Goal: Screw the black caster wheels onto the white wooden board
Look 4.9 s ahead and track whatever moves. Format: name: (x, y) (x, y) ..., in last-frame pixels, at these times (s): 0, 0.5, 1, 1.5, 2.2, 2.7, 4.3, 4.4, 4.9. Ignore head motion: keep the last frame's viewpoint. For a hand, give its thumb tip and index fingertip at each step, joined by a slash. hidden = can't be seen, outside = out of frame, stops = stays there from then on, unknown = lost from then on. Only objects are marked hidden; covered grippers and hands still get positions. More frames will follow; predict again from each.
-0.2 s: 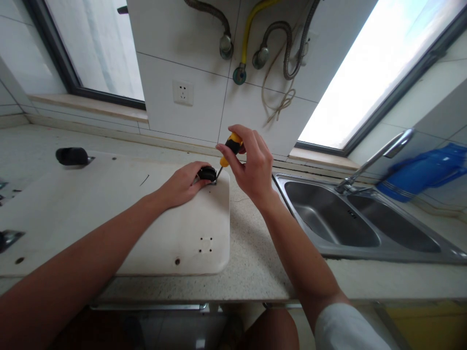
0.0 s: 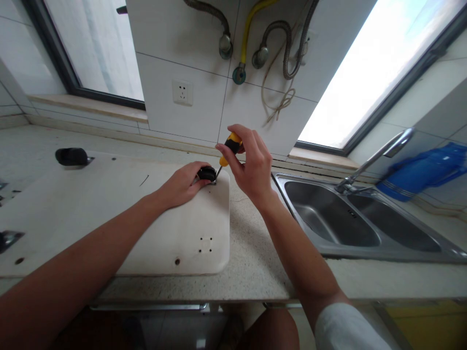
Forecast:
yellow and black screwdriver: (227, 156) (228, 155) (227, 157) (223, 161) (227, 160) (235, 193) (232, 193) (236, 187) (256, 158)
left hand: (209, 180)/(211, 169) (208, 180)/(211, 169) (208, 180)/(211, 169) (210, 180)/(212, 169) (210, 180)/(211, 170) (209, 181)/(211, 172) (11, 197)/outside (5, 196)/outside (191, 165)/(192, 165)
right hand: (219, 145)/(225, 131) (220, 145)/(226, 130) (220, 144)/(225, 132) (216, 146)/(217, 128) (208, 151)/(233, 153) (212, 192)/(226, 188) (200, 193)/(225, 193) (203, 182)/(226, 186) (239, 127)/(251, 148)

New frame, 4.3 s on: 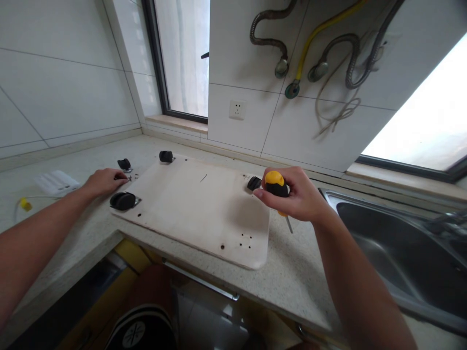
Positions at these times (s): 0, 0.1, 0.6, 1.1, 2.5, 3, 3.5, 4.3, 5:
yellow and black screwdriver: (279, 197) (283, 193) (306, 170) (281, 171) (279, 171) (278, 171) stops
small black screw: hidden hidden (230, 170) (241, 172) (249, 185) (248, 186) hidden hidden (251, 185)
left hand: (139, 177)/(125, 179) (136, 176)/(124, 177) (241, 170)/(240, 170) (246, 173)/(246, 173) (249, 185)/(251, 187) (248, 186)/(252, 189) (250, 186)/(252, 189) (250, 187)/(254, 190) (254, 186)/(252, 184)
right hand: (253, 193)/(272, 197) (256, 184)/(274, 191) (292, 143)/(301, 161) (265, 157)/(284, 167) (265, 159)/(280, 166) (263, 160)/(276, 166) (261, 162)/(274, 165) stops

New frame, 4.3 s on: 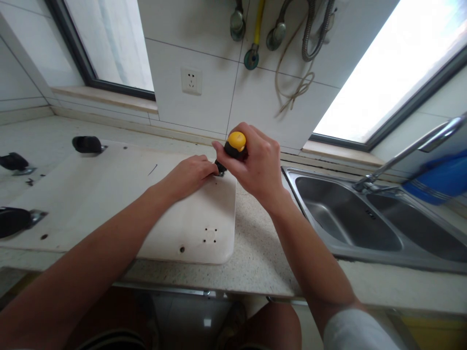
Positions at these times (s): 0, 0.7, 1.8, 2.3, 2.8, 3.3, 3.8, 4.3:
left hand: (213, 174)/(219, 176) (217, 172)/(215, 171) (214, 175)/(216, 174) (213, 168)/(218, 165) (212, 173)/(227, 162) (206, 172)/(224, 158) (207, 168)/(224, 160) (208, 168)/(225, 162)
right hand: (214, 144)/(230, 148) (215, 144)/(231, 147) (209, 145)/(229, 146) (204, 149)/(224, 148) (206, 147)/(226, 148) (215, 137)/(232, 140) (209, 144)/(227, 146) (204, 146)/(224, 149)

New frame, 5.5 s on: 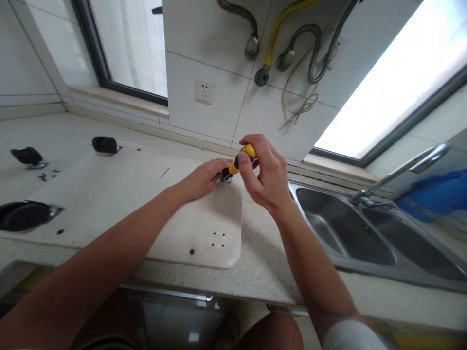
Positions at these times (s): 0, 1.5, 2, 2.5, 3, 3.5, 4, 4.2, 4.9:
yellow and black screwdriver: (238, 164) (236, 157) (230, 158) stops
right hand: (238, 154)/(238, 149) (229, 157)/(238, 140) (227, 158)/(228, 138) (225, 162)/(230, 144) (228, 156)/(245, 139) (232, 158)/(240, 143) (231, 169)/(235, 148) (224, 151)/(248, 143) (220, 156)/(238, 140)

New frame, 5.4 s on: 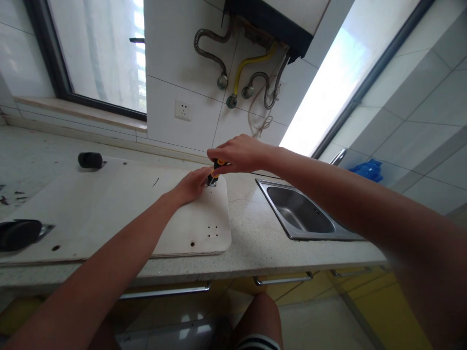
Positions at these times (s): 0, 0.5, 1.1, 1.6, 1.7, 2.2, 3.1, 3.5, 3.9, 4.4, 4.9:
yellow and black screwdriver: (217, 166) (216, 169) (213, 160) (220, 160) (222, 162) (226, 162) (240, 150) (240, 151) (231, 155) (234, 153) (229, 164)
black caster wheel: (212, 180) (212, 181) (214, 176) (216, 175) (217, 175) (222, 174) (223, 178) stops
right hand: (210, 175)/(214, 163) (207, 178)/(204, 165) (204, 153)/(210, 146) (215, 149)/(225, 146) (217, 151)/(227, 148) (212, 150)/(231, 153) (231, 133)/(241, 143) (232, 135)/(241, 145) (223, 140)/(234, 150) (224, 142)/(231, 146) (220, 148)/(226, 157)

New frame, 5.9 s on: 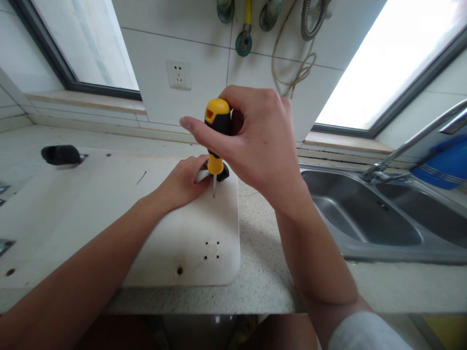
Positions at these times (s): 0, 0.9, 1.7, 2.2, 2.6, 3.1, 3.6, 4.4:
yellow and black screwdriver: (216, 146) (232, 151) (233, 152) (249, 126) (222, 121) (211, 140) (207, 141) (212, 126)
small black screw: hidden hidden hidden (5, 155) (198, 144) (205, 157) (212, 165) hidden
left hand: (210, 177)/(215, 169) (191, 165)/(189, 150) (31, 198)/outside (30, 159)/(19, 163) (200, 144)/(201, 144) (206, 158)/(211, 159) (211, 166)/(216, 167) (209, 169)/(217, 170)
right hand: (184, 115)/(214, 132) (194, 107)/(239, 131) (196, 109)/(254, 132) (221, 64)/(267, 109) (206, 98)/(225, 109) (198, 109)/(217, 123) (194, 109)/(216, 125) (204, 84)/(223, 108)

